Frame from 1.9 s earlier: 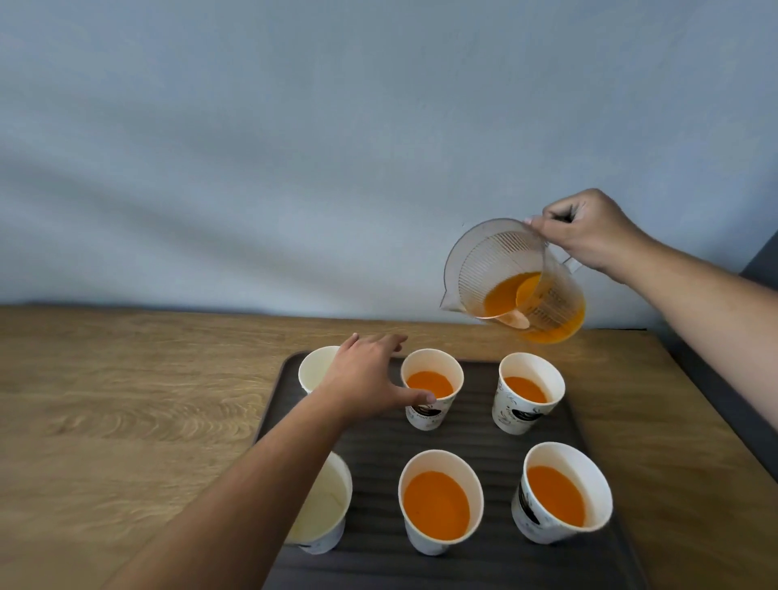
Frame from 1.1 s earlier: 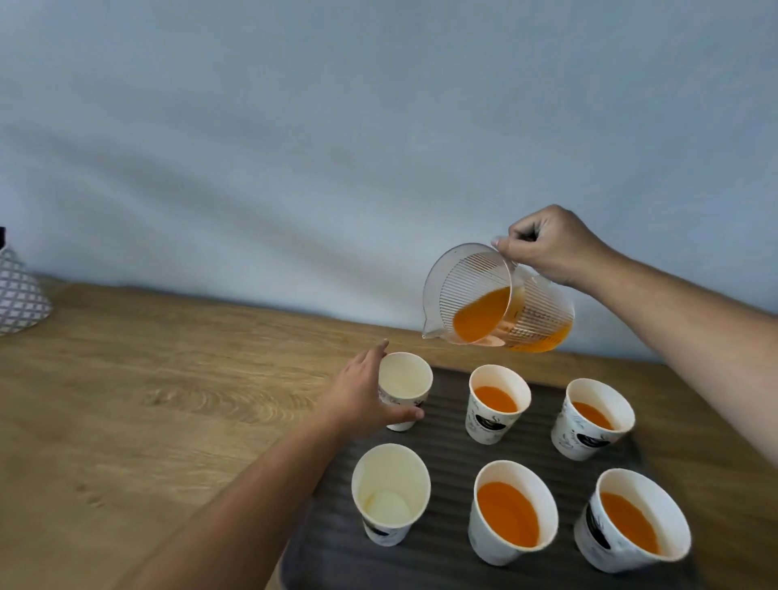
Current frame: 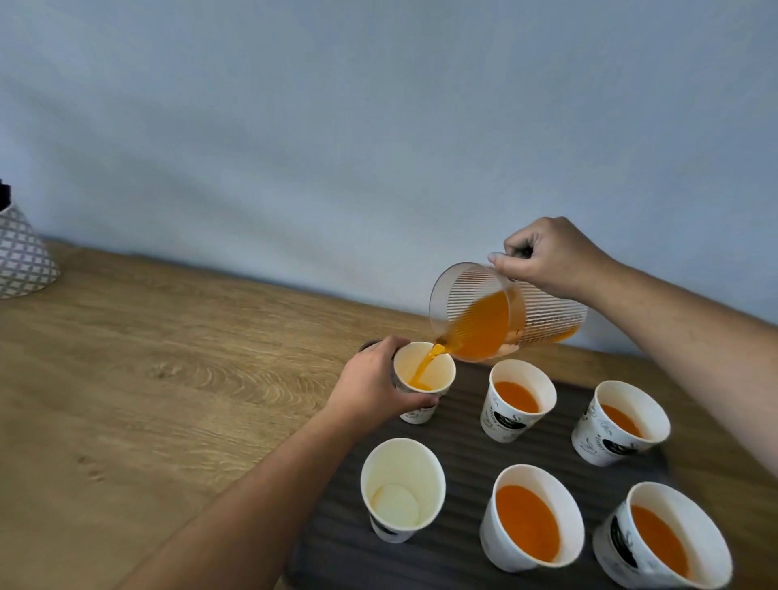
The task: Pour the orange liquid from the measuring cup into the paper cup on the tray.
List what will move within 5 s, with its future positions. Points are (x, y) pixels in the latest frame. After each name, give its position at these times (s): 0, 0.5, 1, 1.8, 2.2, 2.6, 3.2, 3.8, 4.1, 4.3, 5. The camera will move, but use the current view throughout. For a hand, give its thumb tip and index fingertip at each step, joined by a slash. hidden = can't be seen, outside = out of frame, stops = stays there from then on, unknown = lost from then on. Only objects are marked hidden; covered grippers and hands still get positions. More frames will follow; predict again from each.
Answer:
clear plastic measuring jug: (506, 313) (513, 315) (513, 313) (516, 310) (512, 300) (535, 274) (563, 411) (558, 448) (558, 446) (557, 446) (552, 443)
left hand: (440, 400)/(413, 339) (440, 399)/(412, 339) (440, 399)/(411, 338) (442, 400)/(412, 339) (440, 398)/(411, 338) (416, 407)/(382, 332) (414, 580)/(386, 422) (425, 546)/(392, 436) (426, 540)/(395, 436) (426, 539)/(395, 437) (429, 540)/(395, 431)
right hand: (491, 256)/(534, 270) (494, 259)/(540, 270) (493, 257)/(540, 268) (498, 254)/(544, 266) (510, 236)/(546, 261) (545, 195)/(601, 227) (533, 293)/(620, 336) (504, 338)/(575, 383) (500, 345)/(567, 384) (497, 342)/(568, 387) (493, 343)/(562, 382)

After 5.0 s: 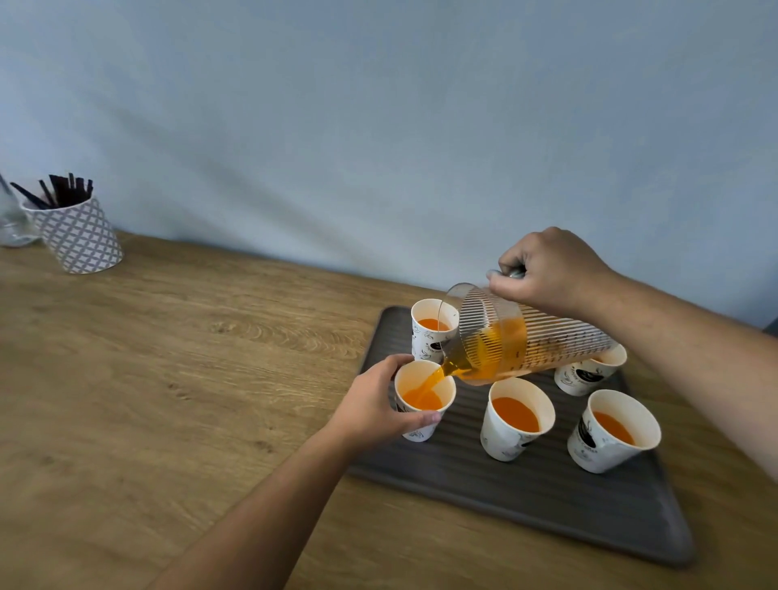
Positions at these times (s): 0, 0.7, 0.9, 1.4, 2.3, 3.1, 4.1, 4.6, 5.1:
clear plastic measuring jug: (525, 335) (523, 334) (521, 335) (518, 335) (568, 286) outside (636, 295) (620, 294) (605, 293)
left hand: (443, 417)/(415, 353) (442, 418)/(416, 356) (442, 417)/(417, 356) (441, 416)/(416, 356) (462, 402)/(431, 324) (560, 379)/(531, 310) (521, 352)/(503, 311) (530, 348)/(506, 307) (530, 347)/(507, 306)
right hand: (486, 273)/(531, 291) (484, 273)/(532, 288) (486, 274)/(534, 283) (482, 273)/(528, 285) (600, 202)/(652, 226) outside (624, 242)/(661, 254) (602, 244)/(639, 256) (584, 242)/(620, 258)

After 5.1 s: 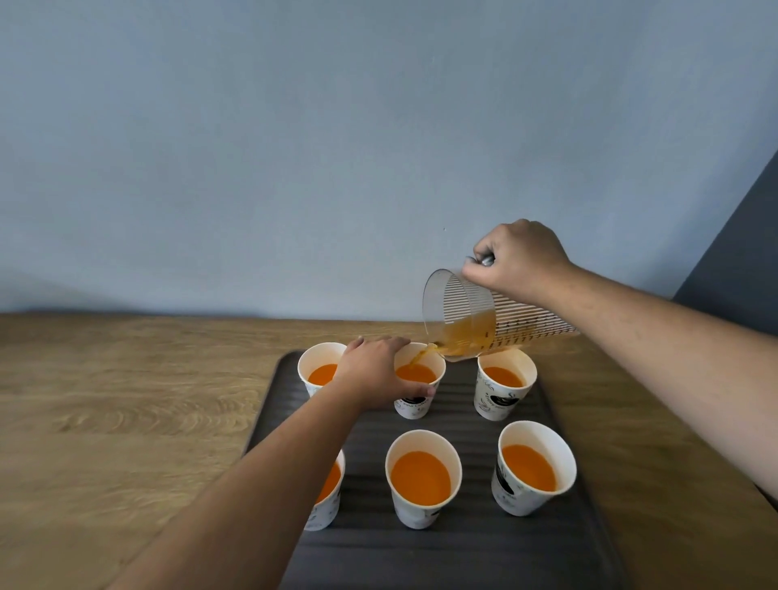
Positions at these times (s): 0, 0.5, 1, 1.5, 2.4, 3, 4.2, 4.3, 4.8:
clear plastic measuring jug: (496, 316) (497, 317) (515, 308) (436, 290) (388, 314) (390, 311) (626, 318) (630, 329) (621, 338)
left hand: (436, 383)/(410, 335) (436, 384)/(411, 334) (435, 382)/(407, 331) (352, 384)/(320, 322) (346, 390)/(321, 338) (346, 390)/(320, 336) (514, 391)/(487, 319) (519, 397)/(492, 332) (518, 388)/(493, 338)
right hand: (468, 261)/(504, 276) (474, 262)/(509, 275) (502, 247)/(534, 261) (418, 231)/(451, 239) (359, 260)/(390, 272) (362, 257)/(390, 270) (621, 244)/(670, 261) (610, 262)/(663, 280) (578, 282)/(613, 306)

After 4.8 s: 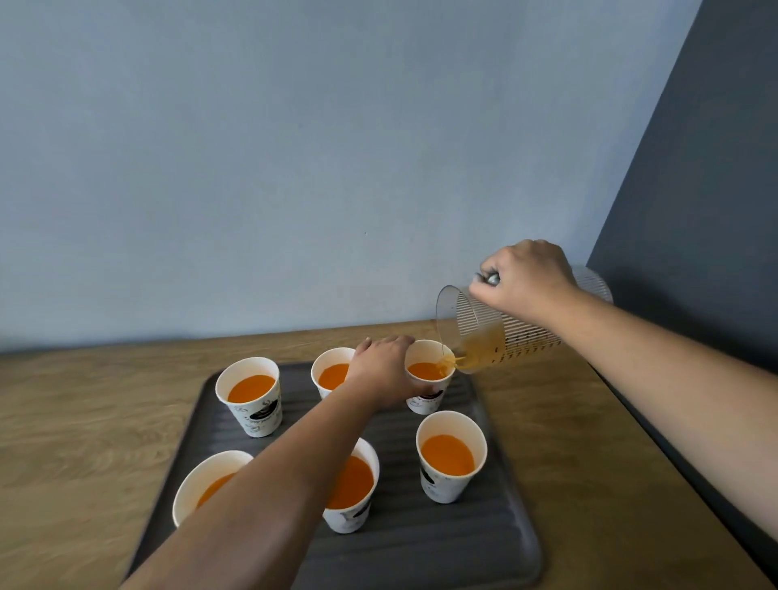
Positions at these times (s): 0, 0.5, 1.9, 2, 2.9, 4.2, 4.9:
clear plastic measuring jug: (515, 324) (511, 319) (576, 422) (576, 423) (558, 389) (622, 368) (575, 382)
left hand: (439, 381)/(416, 335) (440, 380)/(417, 337) (466, 481)/(439, 407) (462, 479)/(436, 406) (459, 471)/(432, 406) (473, 472)/(441, 403) (481, 466)/(440, 398)
right hand: (476, 275)/(506, 294) (470, 271)/(499, 290) (545, 352)/(608, 382) (542, 361)/(600, 384) (479, 368)/(511, 387) (716, 313)/(705, 344) (655, 358)/(631, 380)

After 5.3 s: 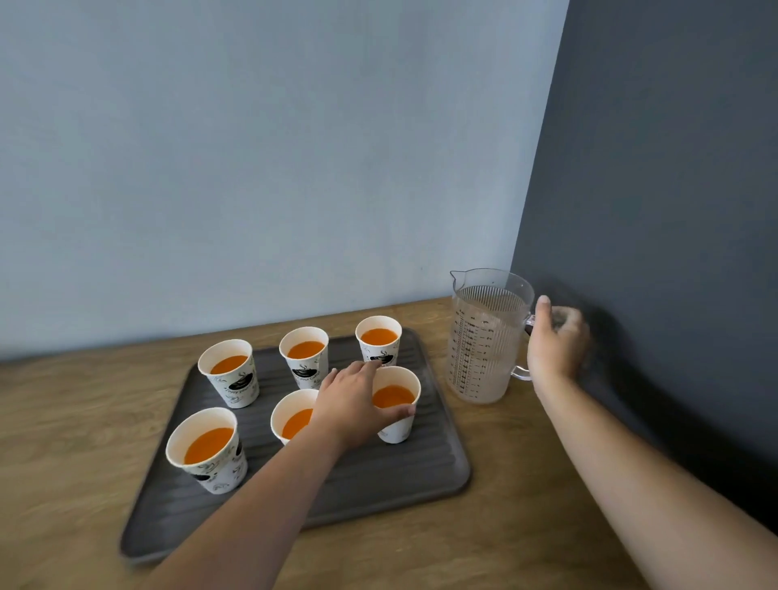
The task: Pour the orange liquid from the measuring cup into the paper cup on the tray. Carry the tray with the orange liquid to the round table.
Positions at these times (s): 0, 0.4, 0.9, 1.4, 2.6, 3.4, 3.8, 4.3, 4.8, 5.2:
dark ribbed tray with paper cups: (300, 434) (300, 434) (300, 434) (307, 432) (338, 577) outside hidden hidden hidden hidden
left hand: (414, 400)/(381, 354) (317, 356)/(291, 327) (151, 422)/(135, 423) (168, 446)/(160, 433) (161, 518)/(174, 477) outside outside outside unknown
right hand: (549, 297)/(545, 314) (450, 313)/(449, 320) (430, 384)/(436, 392) (430, 400)/(430, 395) (551, 547)/(556, 496) unknown

